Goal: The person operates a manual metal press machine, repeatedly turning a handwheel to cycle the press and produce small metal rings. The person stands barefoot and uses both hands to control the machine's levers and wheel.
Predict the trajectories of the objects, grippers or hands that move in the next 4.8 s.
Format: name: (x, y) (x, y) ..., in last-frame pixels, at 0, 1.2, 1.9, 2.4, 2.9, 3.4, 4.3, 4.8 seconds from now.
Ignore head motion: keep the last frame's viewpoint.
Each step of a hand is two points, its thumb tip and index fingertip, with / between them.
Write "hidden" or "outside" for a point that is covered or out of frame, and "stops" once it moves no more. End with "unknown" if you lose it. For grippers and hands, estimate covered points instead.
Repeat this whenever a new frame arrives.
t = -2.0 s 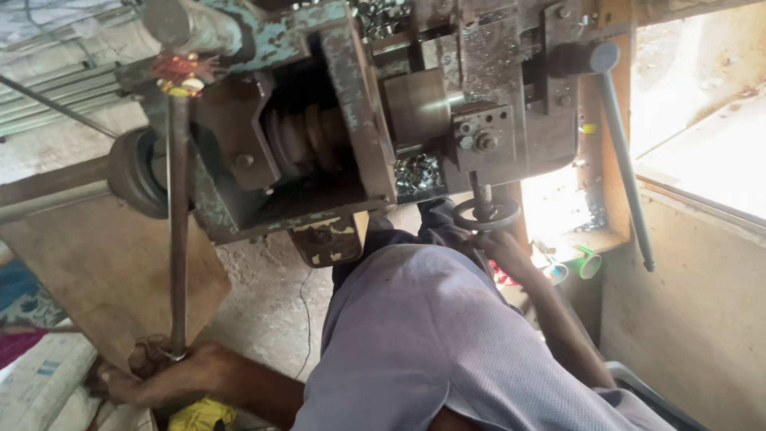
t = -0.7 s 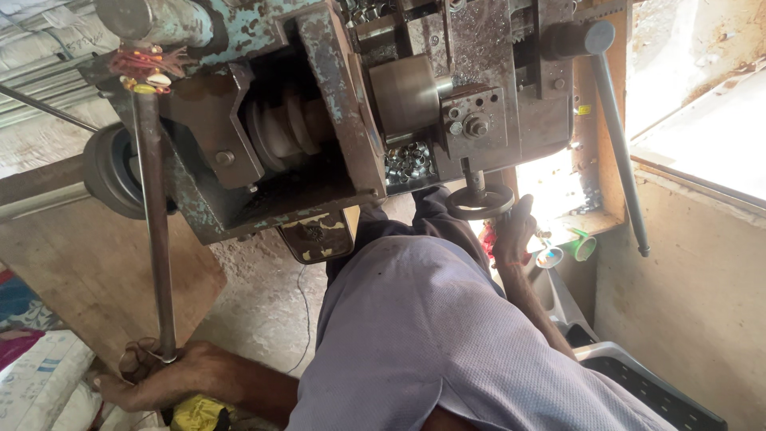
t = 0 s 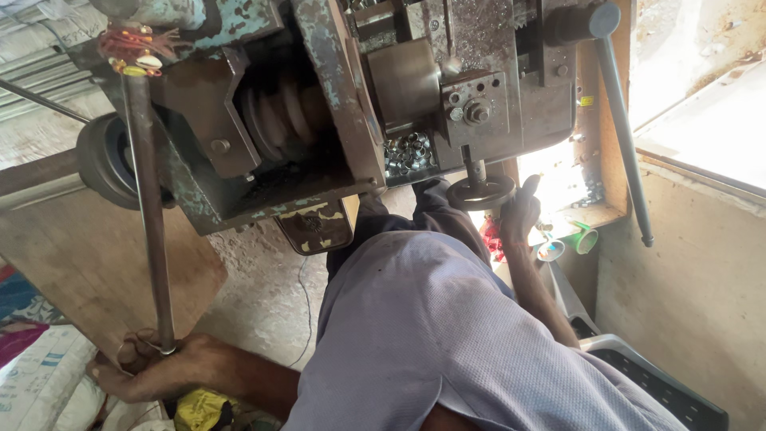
left hand: (94, 373)/(109, 349) (123, 375)/(118, 351) (87, 375)/(100, 352) (95, 375)/(102, 350) (94, 371)/(102, 347) (90, 371)/(103, 349) (91, 379)/(105, 355) (95, 378)/(108, 350)
right hand: (540, 177)/(509, 204) (473, 190)/(473, 186) (477, 202)/(469, 215) (537, 178)/(505, 206) (481, 197)/(471, 204) (464, 221)/(452, 217) (457, 210)/(455, 200) (536, 176)/(502, 203)

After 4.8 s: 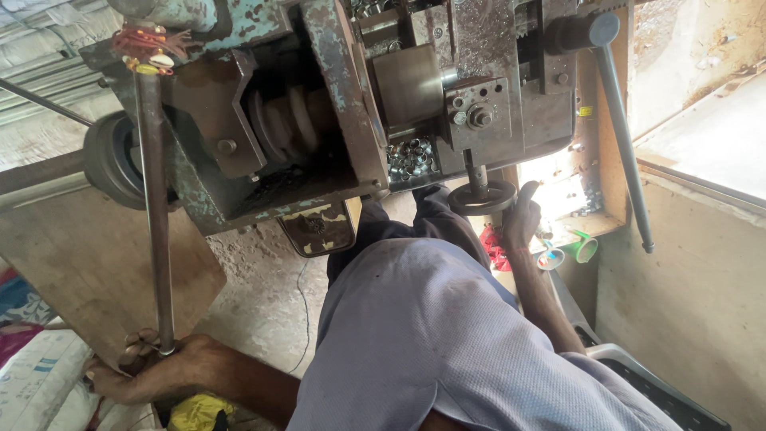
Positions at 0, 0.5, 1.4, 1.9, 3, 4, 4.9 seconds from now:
right hand: (536, 182)/(502, 208) (453, 206)/(456, 206) (450, 218)/(447, 207) (494, 208)/(483, 204) (478, 192)/(477, 187) (477, 198)/(471, 192) (526, 181)/(505, 201)

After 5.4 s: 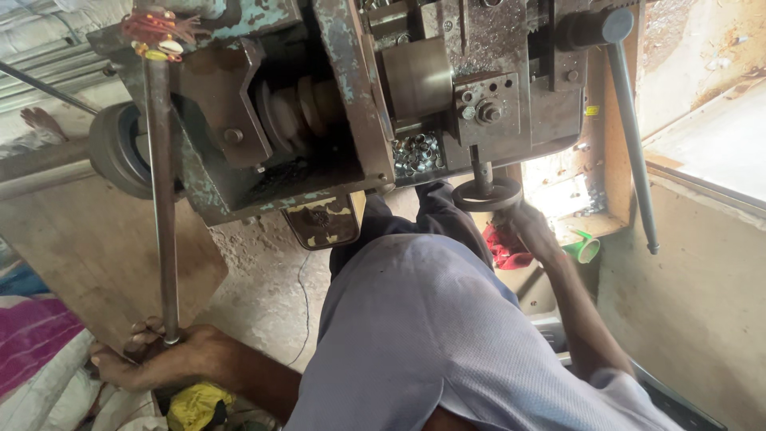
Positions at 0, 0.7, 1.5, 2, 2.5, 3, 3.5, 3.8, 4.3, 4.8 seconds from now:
right hand: (507, 209)/(495, 210) (492, 214)/(484, 209) (542, 180)/(508, 208) (472, 204)/(468, 204) (449, 220)/(449, 213) (476, 217)/(474, 205) (522, 190)/(496, 189) (543, 179)/(507, 201) (498, 199)/(486, 209) (469, 221)/(460, 219)

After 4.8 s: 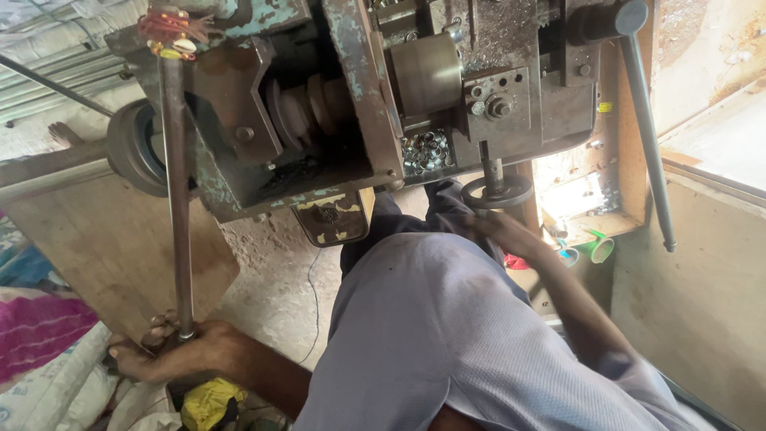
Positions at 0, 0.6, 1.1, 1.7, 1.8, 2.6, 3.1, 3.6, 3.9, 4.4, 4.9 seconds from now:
left hand: (112, 355)/(122, 330) (111, 353)/(121, 327) (113, 357)/(120, 334) (114, 356)/(119, 330) (115, 352)/(118, 320) (124, 355)/(130, 331) (106, 355)/(112, 333) (112, 352)/(117, 334) (113, 353)/(118, 332) (111, 349)/(114, 327) (131, 354)/(134, 323)
right hand: (479, 220)/(471, 218) (505, 205)/(501, 192) (544, 183)/(510, 190) (545, 175)/(520, 196) (498, 198)/(500, 195) (496, 198)/(486, 188) (476, 197)/(474, 193) (552, 177)/(513, 191) (554, 175)/(515, 186) (481, 189)/(479, 186) (497, 200)/(489, 185)

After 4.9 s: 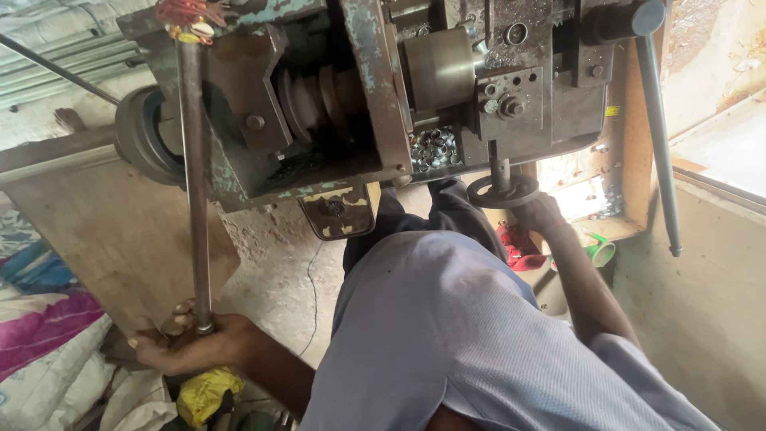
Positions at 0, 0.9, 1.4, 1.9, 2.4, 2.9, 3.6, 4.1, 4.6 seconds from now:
left hand: (138, 344)/(141, 313) (117, 342)/(124, 313) (119, 341)/(122, 313) (119, 339)/(122, 317) (136, 344)/(140, 317) (116, 336)/(127, 320) (118, 343)/(124, 322) (122, 343)/(117, 310) (120, 345)/(121, 320)
right hand: (504, 201)/(496, 185) (554, 179)/(519, 188) (565, 175)/(522, 184) (504, 188)/(500, 178) (501, 197)/(504, 185) (491, 199)/(487, 192) (562, 178)/(519, 188) (500, 194)/(498, 188) (475, 217)/(474, 209)

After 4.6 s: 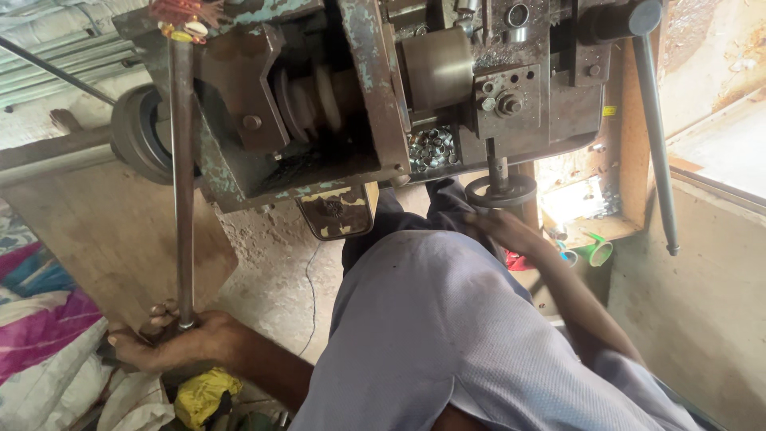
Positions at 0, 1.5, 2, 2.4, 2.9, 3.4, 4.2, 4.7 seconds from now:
right hand: (472, 217)/(471, 210) (561, 175)/(517, 186) (463, 199)/(464, 185) (468, 214)/(467, 207) (488, 220)/(505, 188) (536, 192)/(515, 186) (501, 196)/(490, 195) (476, 211)/(474, 205)

